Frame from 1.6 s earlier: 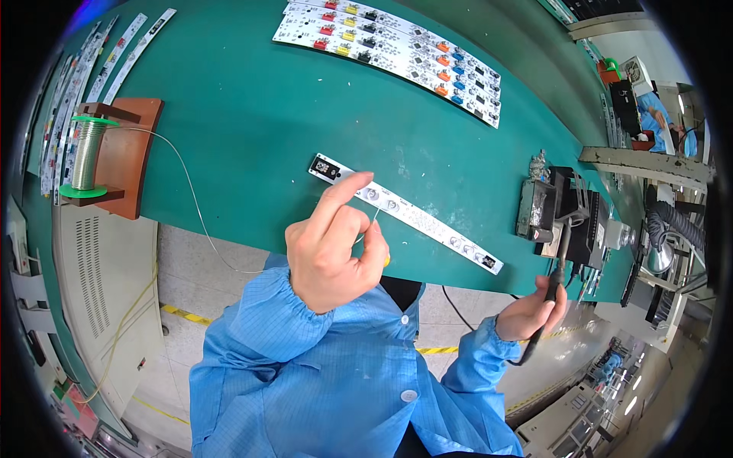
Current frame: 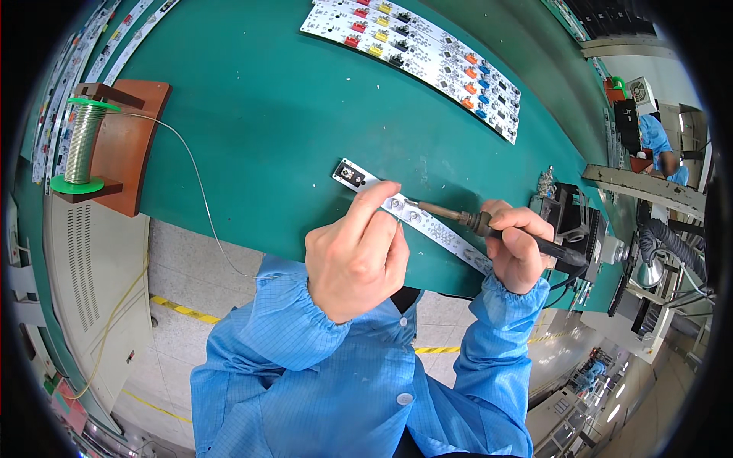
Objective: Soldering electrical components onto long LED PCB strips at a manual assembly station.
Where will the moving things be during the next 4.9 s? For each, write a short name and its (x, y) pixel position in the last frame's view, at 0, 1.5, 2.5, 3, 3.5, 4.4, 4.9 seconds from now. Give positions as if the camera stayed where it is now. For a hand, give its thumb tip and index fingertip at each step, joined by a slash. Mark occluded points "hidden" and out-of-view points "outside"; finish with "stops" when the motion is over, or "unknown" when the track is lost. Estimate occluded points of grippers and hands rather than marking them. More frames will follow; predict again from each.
black-handled soldering iron: (490, 226) (540, 292) (536, 311) (519, 256) (498, 234) stops
long white LED PCB strip: hidden (463, 243) (463, 243) (453, 238) (446, 234) stops
right hand: (511, 236)/(494, 225) (515, 293)/(540, 292) (526, 304)/(542, 307) (537, 273)/(527, 252) (513, 236)/(500, 227) (514, 226)/(499, 220) (517, 232)/(502, 225)

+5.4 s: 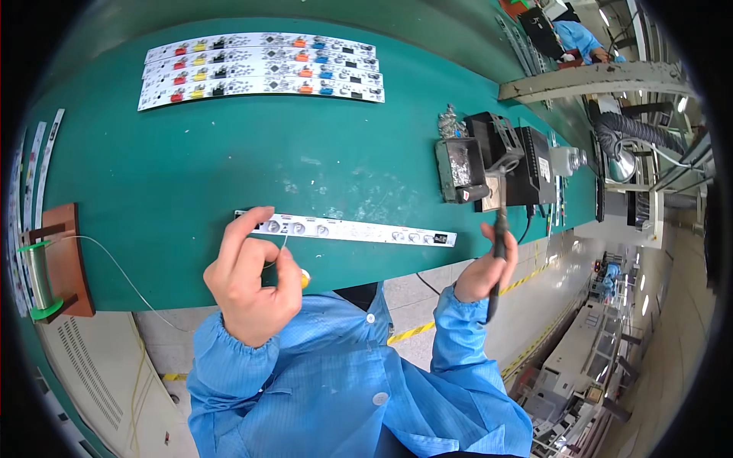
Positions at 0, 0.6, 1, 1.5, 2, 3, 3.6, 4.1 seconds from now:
black-handled soldering iron: (500, 240) (395, 207) (383, 202) (385, 200) (385, 199) (477, 236) (447, 209) (446, 207)
thin solder wire: (147, 302) (157, 296) (160, 296) (161, 296) (160, 296) (124, 288) (119, 281) (119, 281)
long white LED PCB strip: (350, 231) (340, 229) (342, 228) (344, 228) (344, 227) (350, 230) (314, 221) (312, 218)
left hand: (277, 252)/(271, 262) (286, 248)/(280, 257) (288, 247)/(282, 257) (287, 245)/(281, 255) (286, 242)/(281, 250) (198, 220)/(202, 198) (182, 228)/(179, 219) (184, 232)/(182, 221)
right hand: (502, 257)/(499, 227) (423, 209)/(404, 199) (406, 200)/(385, 196) (407, 192)/(386, 190) (406, 191)/(386, 189) (459, 246)/(477, 226) (428, 221)/(448, 199) (428, 223)/(444, 201)

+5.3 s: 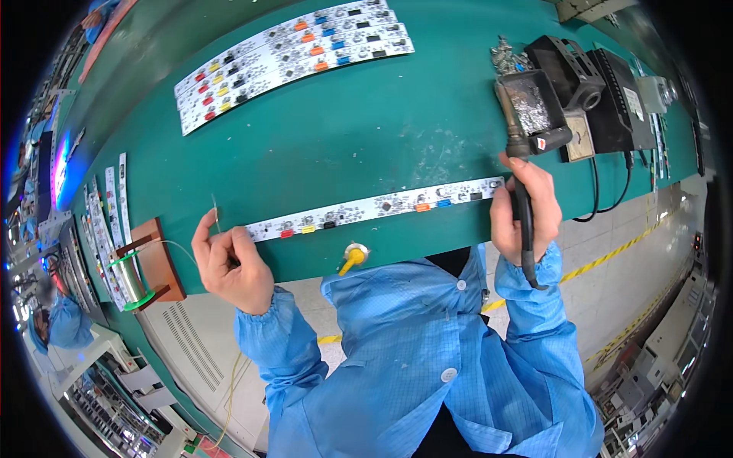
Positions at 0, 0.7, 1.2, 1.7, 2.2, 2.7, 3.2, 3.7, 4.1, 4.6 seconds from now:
black-handled soldering iron: (519, 166) (542, 177) (544, 174) (543, 174) (543, 170) (542, 168) (544, 168) (545, 170) (543, 176) (551, 173)
thin solder wire: (189, 254) (178, 244) (251, 311) stops
long white LED PCB strip: (376, 207) (382, 228) outside outside outside outside outside outside hidden hidden
long white LED PCB strip: hidden hidden hidden hidden hidden hidden hidden (170, 31) (169, 37) (110, 49)
pair of white LED PCB strips: (289, 69) (289, 69) (289, 69) (289, 69) (292, 71) (301, 68) stops
left hand: (235, 229)/(242, 229) (200, 280)/(197, 268) (154, 56)/(162, 52) (182, 122)/(184, 133) (192, 112)/(192, 125) (190, 117)/(196, 123) (193, 123)/(197, 132) (157, 84)/(155, 73) (171, 62)/(179, 38) (115, 63)/(115, 38)
right hand: (509, 191)/(514, 159) (513, 200)/(545, 178) (515, 204)/(551, 177) (519, 198)/(547, 172) (521, 193)/(545, 166) (521, 193)/(545, 167) (520, 193)/(546, 168) (523, 196)/(547, 171) (521, 202)/(544, 175) (525, 195)/(553, 173)

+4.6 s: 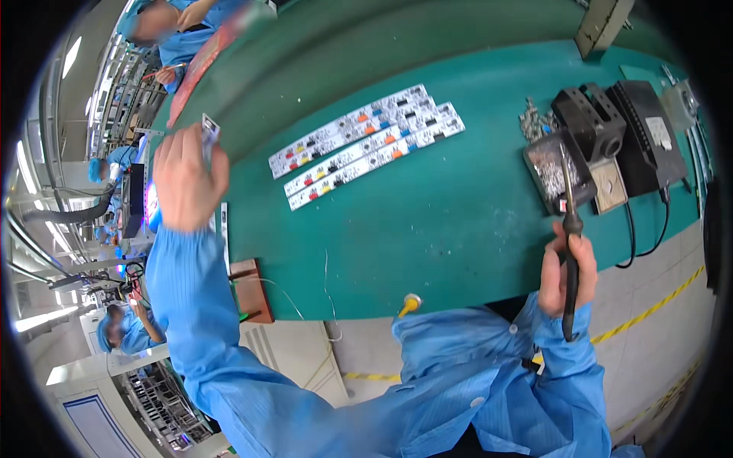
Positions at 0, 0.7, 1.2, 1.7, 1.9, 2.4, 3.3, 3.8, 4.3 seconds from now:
black-handled soldering iron: (573, 231) (571, 231) (574, 230) (515, 277) (558, 256) (527, 297) (526, 293) (593, 257) (531, 297)
thin solder wire: (321, 335) (321, 335) (286, 319) (344, 315) (342, 308) stops
long white LED PCB strip: (208, 137) (414, 245) stops
left hand: (216, 148)/(211, 130) (331, 278)/(323, 265) (345, 328)/(348, 315) (482, 328)/(487, 319) (464, 314)/(469, 307) (458, 285)/(452, 288) (459, 286)/(454, 289) stops
right hand: (552, 253)/(571, 233) (549, 251)/(569, 227) (551, 254)/(573, 228) (499, 316)/(520, 284) (533, 301)/(556, 263) (529, 321)/(534, 304) (528, 310)/(526, 298) (578, 286)/(591, 254) (533, 317)/(533, 302)

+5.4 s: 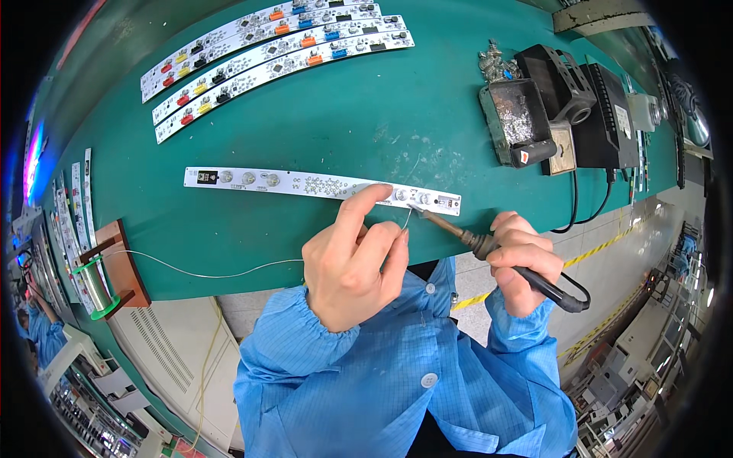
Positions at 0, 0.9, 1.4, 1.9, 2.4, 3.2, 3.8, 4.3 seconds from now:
black-handled soldering iron: (493, 252) (508, 255) (496, 194) (475, 197) (500, 192) (501, 192) (502, 179) (419, 37)
long white LED PCB strip: (325, 185) (324, 187) (332, 187) (336, 201) (320, 197) outside stops
left hand: (392, 235)/(391, 233) (388, 247)/(384, 248) (364, 235)/(352, 244) (333, 213)/(348, 191) (319, 212)/(337, 183) (170, 80)/(173, 57) (165, 114)/(163, 126) (174, 113)/(173, 123)
right hand: (496, 274)/(492, 258) (512, 279)/(511, 261) (468, 222)/(490, 192) (442, 221)/(471, 197) (453, 224)/(498, 189) (466, 220)/(508, 190) (468, 203)/(504, 158) (393, 52)/(417, 1)

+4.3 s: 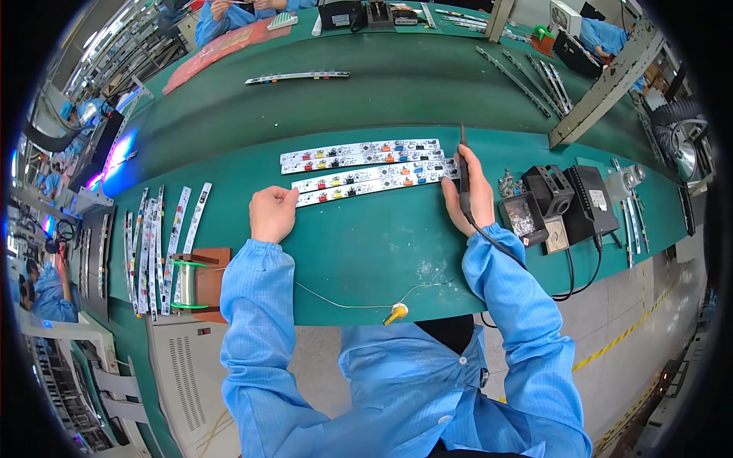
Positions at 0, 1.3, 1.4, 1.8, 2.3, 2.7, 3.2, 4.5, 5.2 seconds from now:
black-handled soldering iron: (464, 172) (456, 176) (452, 176) (453, 175) (454, 176) (458, 173) (575, 283) (566, 192) hidden
left hand: (295, 191)/(289, 198) (284, 183)/(278, 191) (283, 182)/(277, 190) (282, 182)/(276, 192) (282, 184)/(275, 196) (282, 176)/(275, 185) (270, 178)/(265, 188) (274, 187)/(271, 196) (277, 195)/(276, 202)
right hand: (448, 182)/(463, 148) (445, 190)/(457, 154) (443, 190)/(454, 154) (443, 189)/(455, 153) (444, 192)/(455, 156) (448, 185)/(459, 151) (574, 264)/(568, 257) (571, 211)/(567, 197) (533, 113)/(534, 109)

